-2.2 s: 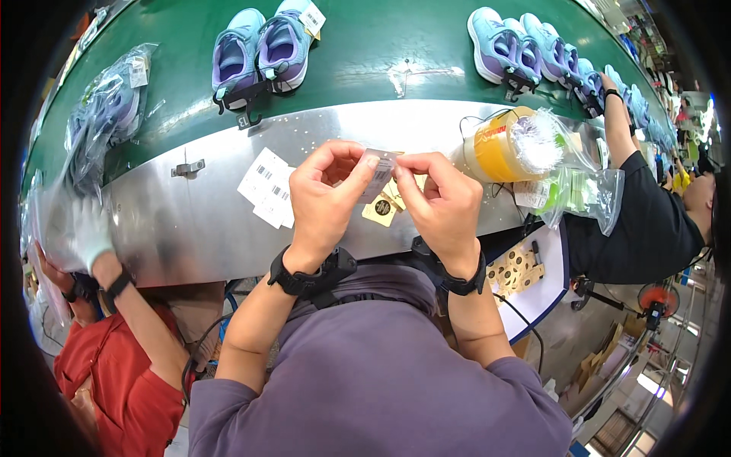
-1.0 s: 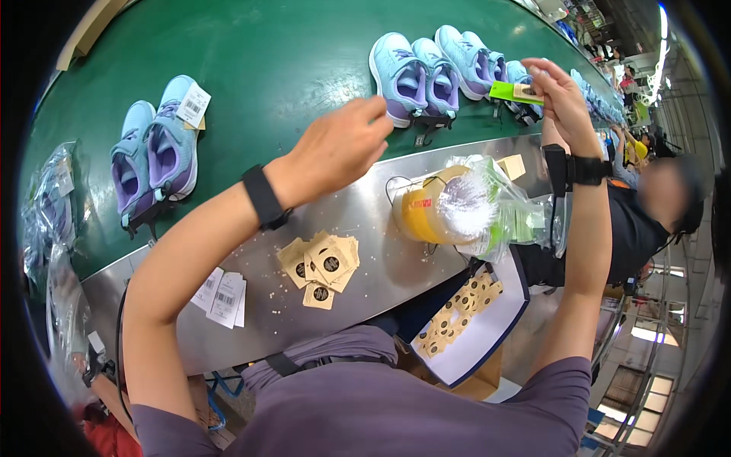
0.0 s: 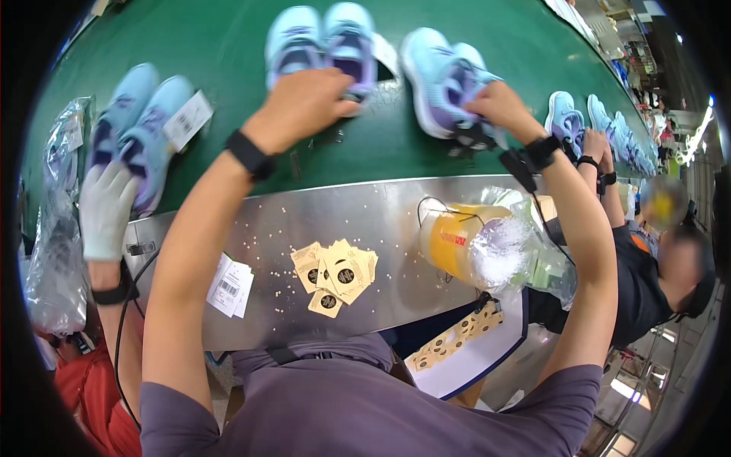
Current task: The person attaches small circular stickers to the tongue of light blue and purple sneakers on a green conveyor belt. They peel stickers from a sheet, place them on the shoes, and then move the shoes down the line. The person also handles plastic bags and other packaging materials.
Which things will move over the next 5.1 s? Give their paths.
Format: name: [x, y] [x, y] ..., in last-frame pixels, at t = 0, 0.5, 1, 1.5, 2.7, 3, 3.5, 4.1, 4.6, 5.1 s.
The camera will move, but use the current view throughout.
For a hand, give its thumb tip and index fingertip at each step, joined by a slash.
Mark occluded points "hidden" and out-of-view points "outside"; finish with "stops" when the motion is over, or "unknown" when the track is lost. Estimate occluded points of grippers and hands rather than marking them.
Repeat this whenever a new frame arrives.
bundle of white, tan and green hang tags: [496, 106] [452, 92] [425, 93] hidden [389, 71] [372, 69] [348, 94] stops
pair of light blue and purple sneakers: [321, 55] [198, 78] stops
pair of light blue and purple sneakers: [448, 86] [307, 108] stops
left hand: [350, 105]/[342, 87] [393, 42]/[393, 37] [397, 75]/[396, 74] [391, 62]/[388, 56] [387, 49]/[377, 35] [361, 51]/[353, 32] [366, 47]/[373, 11] [475, 283]/[513, 262] [471, 266]/[508, 252] [247, 232]/[241, 233]
right hand: [465, 105]/[478, 114] [461, 81]/[439, 73] [421, 68]/[415, 65] [408, 56]/[407, 50] [397, 40]/[396, 30] [361, 44]/[362, 27] [573, 210]/[565, 201] [536, 258]/[532, 252] [605, 336]/[604, 329] [378, 269]/[376, 250]

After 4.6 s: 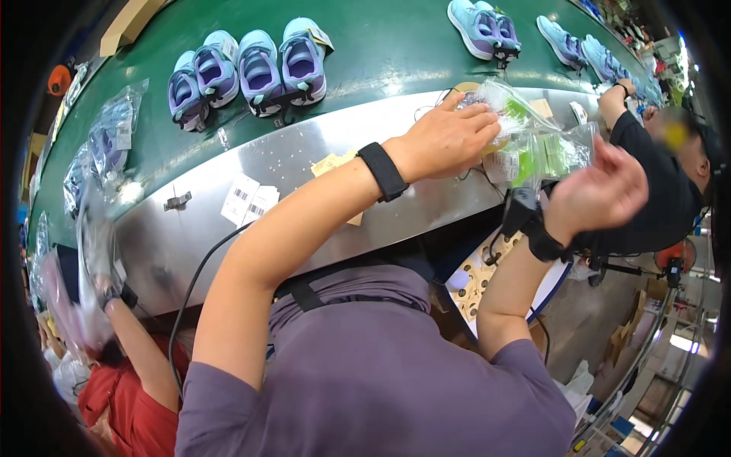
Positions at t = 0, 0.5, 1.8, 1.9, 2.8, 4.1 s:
white barcode hang tag with plastic fastener: [240, 198] [240, 198] [349, 172] [356, 168] [379, 184] [386, 245]
left hand: [473, 154]/[501, 126] [259, 165]/[255, 171] [340, 154]/[336, 144] [344, 158]/[341, 147] [367, 192]/[369, 183] [377, 256]/[373, 245]
right hand: [634, 160]/[629, 156] [384, 179]/[378, 161] [416, 157]/[408, 142] [414, 161]/[407, 150] [393, 182]/[380, 175] [400, 236]/[402, 234]

